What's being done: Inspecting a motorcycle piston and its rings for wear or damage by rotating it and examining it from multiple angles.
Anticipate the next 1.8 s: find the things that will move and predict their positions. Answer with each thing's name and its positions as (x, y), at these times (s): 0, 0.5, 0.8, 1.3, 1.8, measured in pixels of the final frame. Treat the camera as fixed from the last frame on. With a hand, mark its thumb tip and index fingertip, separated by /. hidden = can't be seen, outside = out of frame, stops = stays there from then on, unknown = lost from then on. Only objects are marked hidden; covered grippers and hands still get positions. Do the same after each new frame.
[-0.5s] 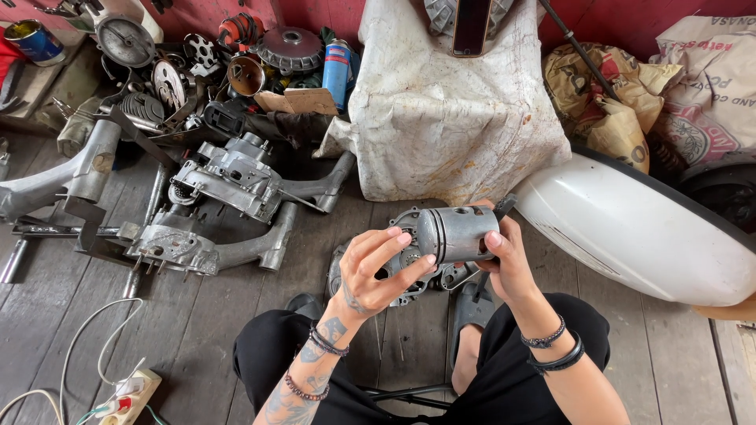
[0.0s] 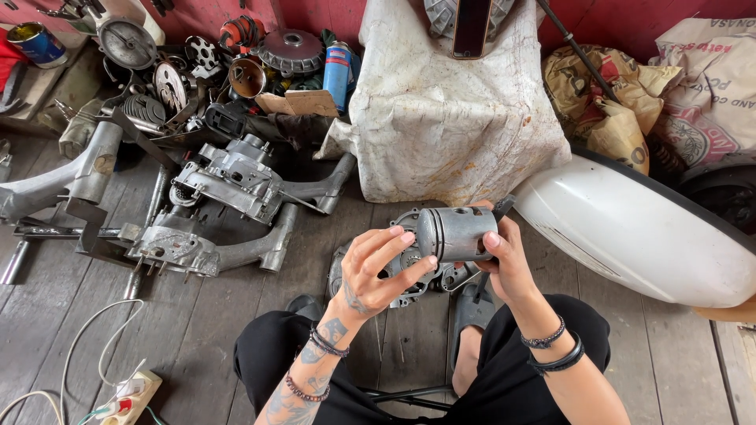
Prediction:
left hand: (435, 257)/(433, 260) (435, 259)/(433, 258) (434, 261)/(431, 260) (436, 263)/(437, 246) (439, 272)/(442, 251)

